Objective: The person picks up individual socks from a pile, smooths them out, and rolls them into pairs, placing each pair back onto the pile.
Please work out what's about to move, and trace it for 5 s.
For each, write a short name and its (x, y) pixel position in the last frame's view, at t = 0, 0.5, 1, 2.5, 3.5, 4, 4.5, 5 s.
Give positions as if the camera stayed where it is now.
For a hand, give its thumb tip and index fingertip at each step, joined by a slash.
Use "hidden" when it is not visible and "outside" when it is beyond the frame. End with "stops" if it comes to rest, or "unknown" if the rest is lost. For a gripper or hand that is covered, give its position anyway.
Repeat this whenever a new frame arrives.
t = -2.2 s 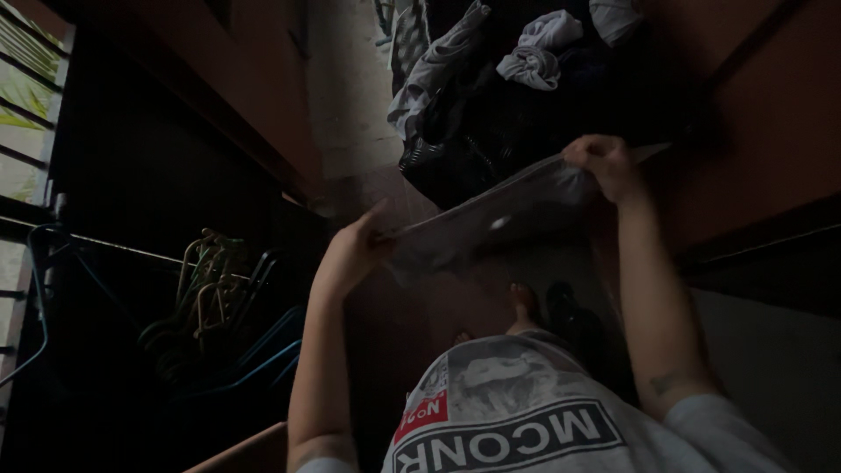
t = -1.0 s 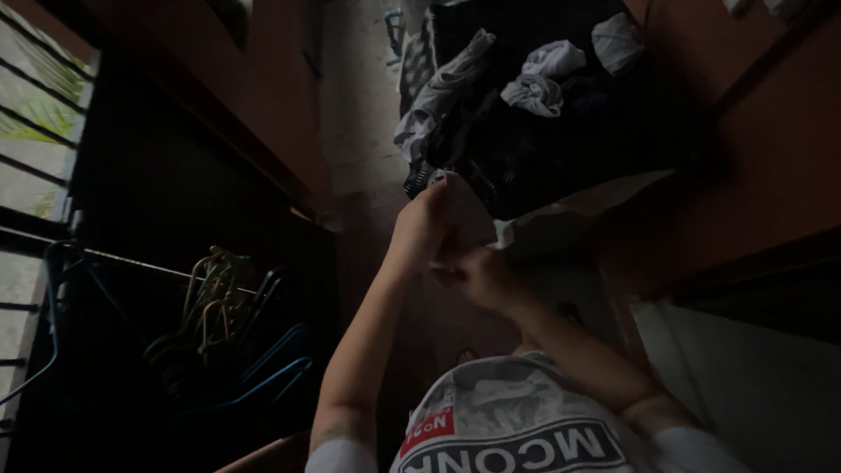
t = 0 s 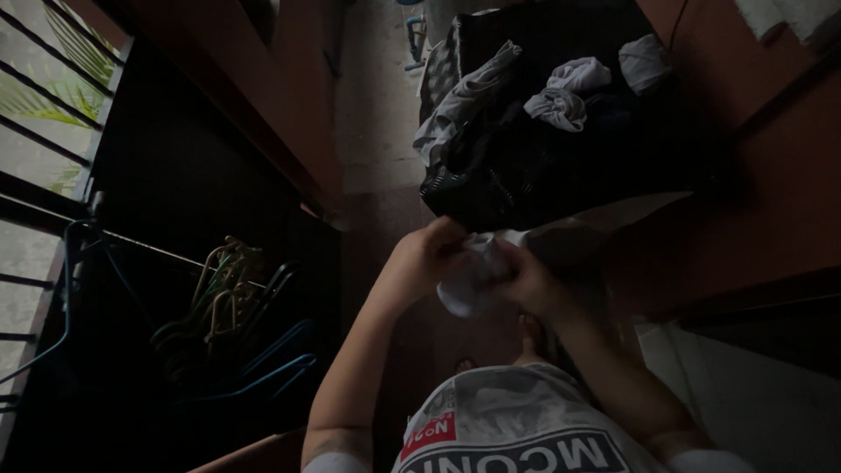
grey underwear: (470, 273) (477, 295) (475, 273) (540, 253) (598, 162) (610, 90) (612, 82) (612, 82)
black underwear: (478, 134) (478, 134) (478, 134) (478, 134) (478, 134) (478, 143) (509, 123) (504, 222)
left hand: (470, 252)/(467, 229) (473, 254)/(471, 257) (450, 255)/(474, 252) (511, 227)/(519, 239) (571, 134)/(556, 109) (487, 136)/(468, 120) (495, 149)/(487, 137) (407, 259)/(416, 260)
right hand: (489, 286)/(476, 251) (493, 285)/(482, 257) (493, 266)/(487, 252) (514, 281)/(522, 244) (589, 156)/(589, 153) (566, 122)/(592, 68) (532, 155)/(533, 118) (606, 155)/(604, 132)

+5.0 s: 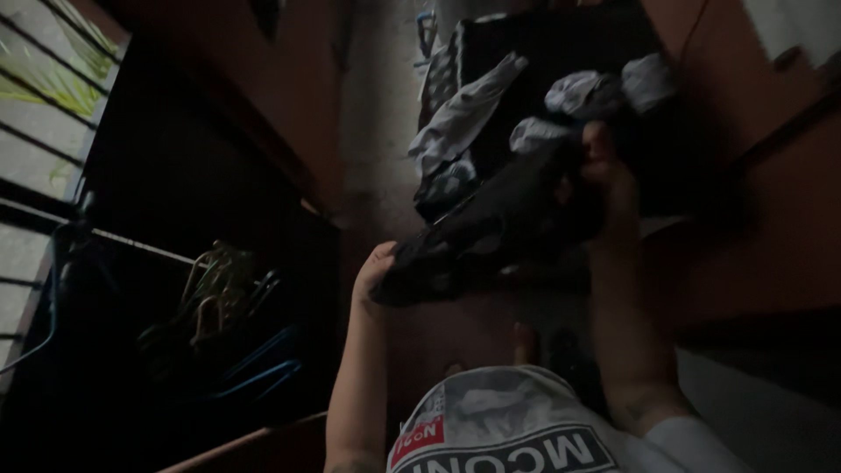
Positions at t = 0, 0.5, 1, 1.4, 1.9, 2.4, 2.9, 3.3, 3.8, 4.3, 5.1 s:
black underwear: (493, 230) (459, 270) (455, 258) (444, 300) (428, 192) (422, 279) (506, 264) (488, 265) (467, 250) (472, 251) (426, 221)
left hand: (394, 261)/(404, 262) (405, 273)/(422, 256) (391, 279)/(381, 263) (363, 263)/(365, 257) (348, 247)/(339, 239) (370, 238)/(341, 249) (437, 297)/(459, 287) (461, 259)/(477, 244) (436, 242)/(447, 226) (422, 242)/(434, 229) (419, 226)/(421, 212)
right hand: (598, 168)/(597, 144) (519, 249)/(494, 229) (537, 266)/(528, 244) (528, 284)/(519, 290) (550, 251)/(559, 236) (490, 314)/(497, 304) (552, 164)/(557, 150) (426, 291)/(411, 271) (505, 251)/(507, 211) (540, 220)/(528, 204) (461, 262)/(464, 253)

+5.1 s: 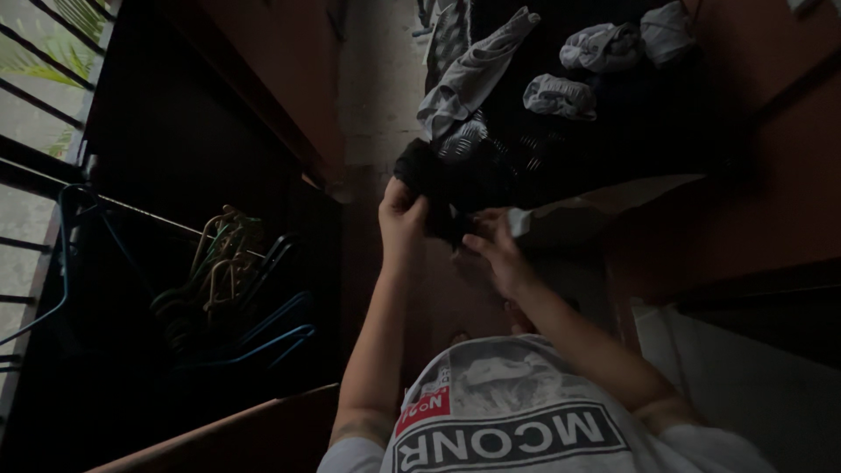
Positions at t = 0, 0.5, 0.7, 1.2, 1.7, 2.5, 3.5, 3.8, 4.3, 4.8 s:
black underwear: (434, 194) (461, 209) (467, 214) (471, 247) (477, 231) (505, 213) (553, 128) (546, 112) (544, 102) (540, 86)
light grey underwear: (473, 76) (473, 76) (473, 76) (473, 76) (473, 76) (473, 76) (473, 76) (473, 111) (471, 154) (464, 234)
left hand: (426, 200)/(428, 186) (455, 223)/(452, 205) (465, 222)/(451, 218) (467, 229)/(453, 231) (442, 212)/(474, 217) (477, 191)/(476, 213) (525, 120)/(517, 117) (480, 103)/(458, 87) (470, 161)/(452, 152) (383, 255)/(394, 255)
right hand: (469, 239)/(472, 229) (472, 234)/(486, 188) (465, 239)/(481, 193) (458, 256)/(465, 215) (489, 216)/(497, 198) (503, 234)/(511, 212) (520, 165)/(534, 131) (510, 155)/(536, 95) (489, 143)/(479, 115) (589, 156)/(567, 135)

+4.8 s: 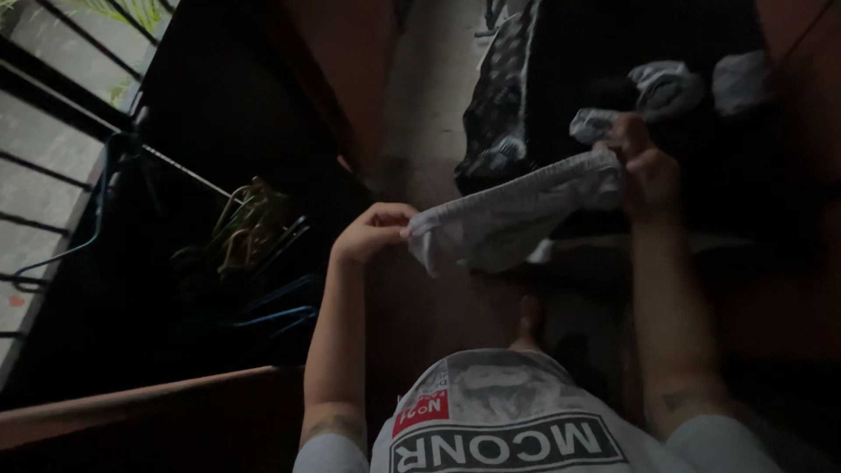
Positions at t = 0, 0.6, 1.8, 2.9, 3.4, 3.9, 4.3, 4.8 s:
light grey underwear: (510, 213) (500, 243) (453, 251) (486, 177) (508, 201) (523, 237) (548, 209) (537, 230)
left hand: (413, 230)/(423, 232) (434, 243)/(437, 237) (426, 213)/(411, 216) (466, 192)/(467, 185) (485, 191)/(484, 186) (514, 211)/(508, 234) (526, 196)/(520, 204) (516, 229)/(510, 232)
right hand: (637, 165)/(619, 140) (557, 247)/(563, 230) (491, 322)/(497, 316) (489, 274)/(480, 268) (485, 254)/(501, 235) (522, 264)/(536, 236) (497, 273)/(526, 240) (541, 216)/(549, 210)

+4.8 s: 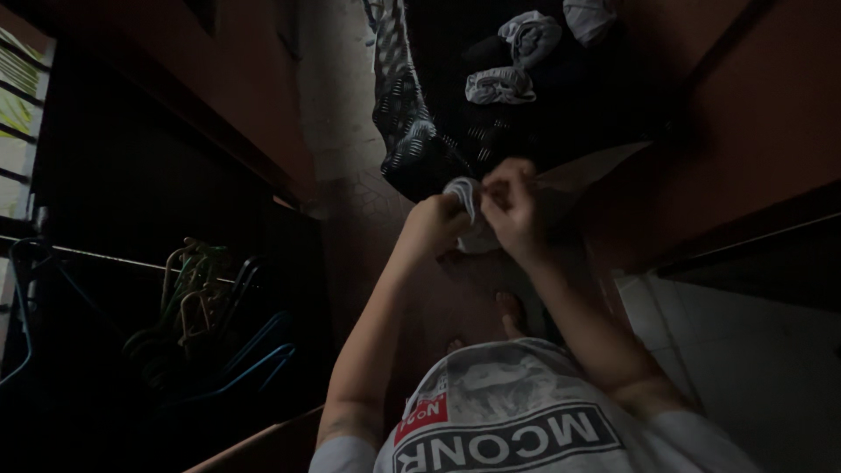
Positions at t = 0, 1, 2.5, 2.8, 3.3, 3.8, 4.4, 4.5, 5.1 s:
light grey underwear: (470, 214) (476, 258) (466, 260) (486, 262) (476, 252) (474, 255) (466, 251) (468, 253) (509, 239)
left hand: (463, 217)/(459, 220) (461, 234)/(459, 222) (441, 219)/(459, 226) (463, 224)/(484, 230) (448, 231)/(470, 236) (455, 236)/(466, 249) (428, 225)/(452, 234) (437, 221)/(451, 242) (486, 195)/(485, 222)
right hand: (482, 196)/(487, 188) (468, 239)/(474, 219) (482, 263)/(468, 234) (485, 222)/(484, 214) (507, 231)/(481, 219) (501, 255)/(480, 241) (451, 279)/(468, 233) (454, 273)/(467, 240) (522, 236)/(503, 212)

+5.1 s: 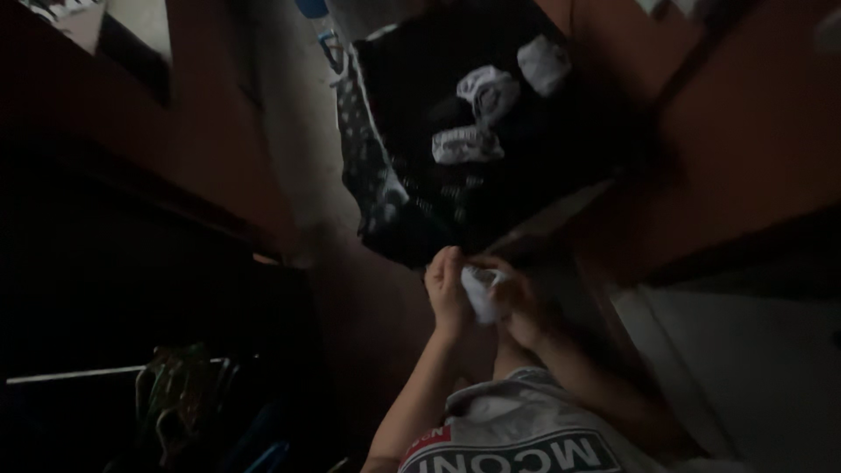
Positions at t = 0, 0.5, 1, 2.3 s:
grey underwear: (494, 101) (494, 101) (494, 101) (521, 158)
light grey underwear: (482, 292) (532, 224) (556, 195) hidden
rolled grey garment: (543, 64) (543, 64) (543, 64) (549, 136)
rolled pale lavender garment: (482, 85) (482, 85) (482, 85) (491, 134)
left hand: (453, 250)/(457, 276) (504, 185)/(509, 201) (551, 158)/(514, 130) (521, 199)/(498, 130)
right hand: (493, 292)/(472, 266) (545, 200)/(514, 207) (568, 157)/(553, 171) (547, 171)/(554, 116)

